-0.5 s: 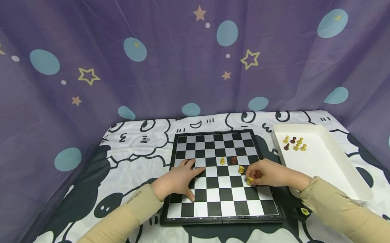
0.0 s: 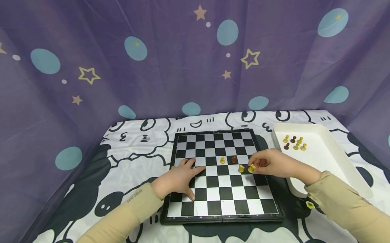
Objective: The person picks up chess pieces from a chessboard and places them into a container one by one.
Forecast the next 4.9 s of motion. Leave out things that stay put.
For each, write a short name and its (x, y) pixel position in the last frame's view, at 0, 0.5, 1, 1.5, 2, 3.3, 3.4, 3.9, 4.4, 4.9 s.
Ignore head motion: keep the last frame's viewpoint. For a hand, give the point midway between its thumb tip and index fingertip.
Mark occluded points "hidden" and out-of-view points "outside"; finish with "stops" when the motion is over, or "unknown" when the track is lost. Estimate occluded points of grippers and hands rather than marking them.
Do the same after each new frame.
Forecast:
yellow chess piece: (252, 169) (258, 164) (269, 155) (288, 141) (304, 136) (308, 141) stops
right hand: (246, 170) (253, 165) (265, 156) (284, 142) (299, 135) (306, 140) (305, 141) (304, 140) (306, 138) (305, 135)

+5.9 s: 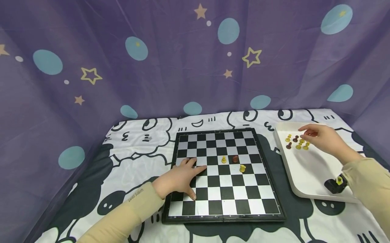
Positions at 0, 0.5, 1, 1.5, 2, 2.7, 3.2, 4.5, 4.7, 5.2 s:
right hand: (295, 134) (284, 138) (268, 142) (250, 148) (242, 154) (237, 164) (237, 170) (236, 168) (236, 166) (238, 161)

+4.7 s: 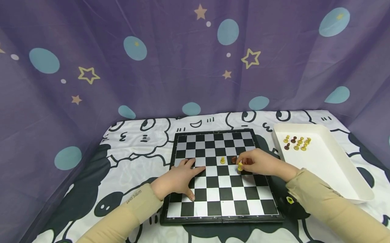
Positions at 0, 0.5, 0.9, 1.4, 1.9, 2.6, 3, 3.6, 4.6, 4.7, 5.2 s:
yellow chess piece: (240, 167) (242, 162) (247, 160) (255, 154) (269, 142) (299, 132) (309, 131) (315, 139) (312, 146) stops
right hand: (235, 167) (237, 162) (243, 161) (250, 155) (264, 143) (293, 132) (303, 131) (309, 138) (308, 145) stops

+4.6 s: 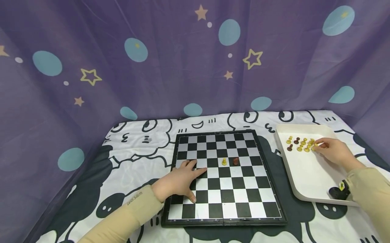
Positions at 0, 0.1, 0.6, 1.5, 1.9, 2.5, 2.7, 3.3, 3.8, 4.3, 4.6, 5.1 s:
right hand: (311, 146) (311, 147) (311, 146) (312, 137) (307, 136) (284, 135) (276, 135) (256, 141) (245, 148) (233, 156) (231, 159) (230, 160)

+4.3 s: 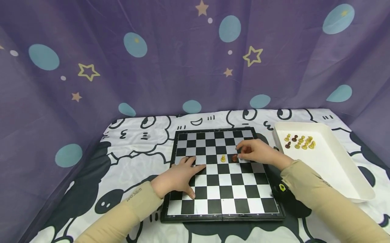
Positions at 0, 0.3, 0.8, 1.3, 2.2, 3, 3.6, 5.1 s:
dark brown chess piece: (235, 158) (234, 157) (235, 158) (234, 157) (242, 149) (273, 134) (289, 139) (289, 151)
right hand: (232, 153) (230, 156) (229, 157) (228, 158) (238, 149) (268, 133) (285, 139) (284, 152)

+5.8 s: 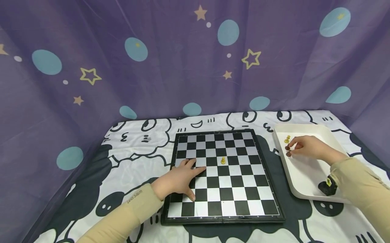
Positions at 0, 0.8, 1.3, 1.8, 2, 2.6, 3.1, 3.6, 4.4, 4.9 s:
right hand: (285, 152) (278, 143) (268, 147) (252, 150) (246, 152) (229, 153) (220, 156) (218, 159) stops

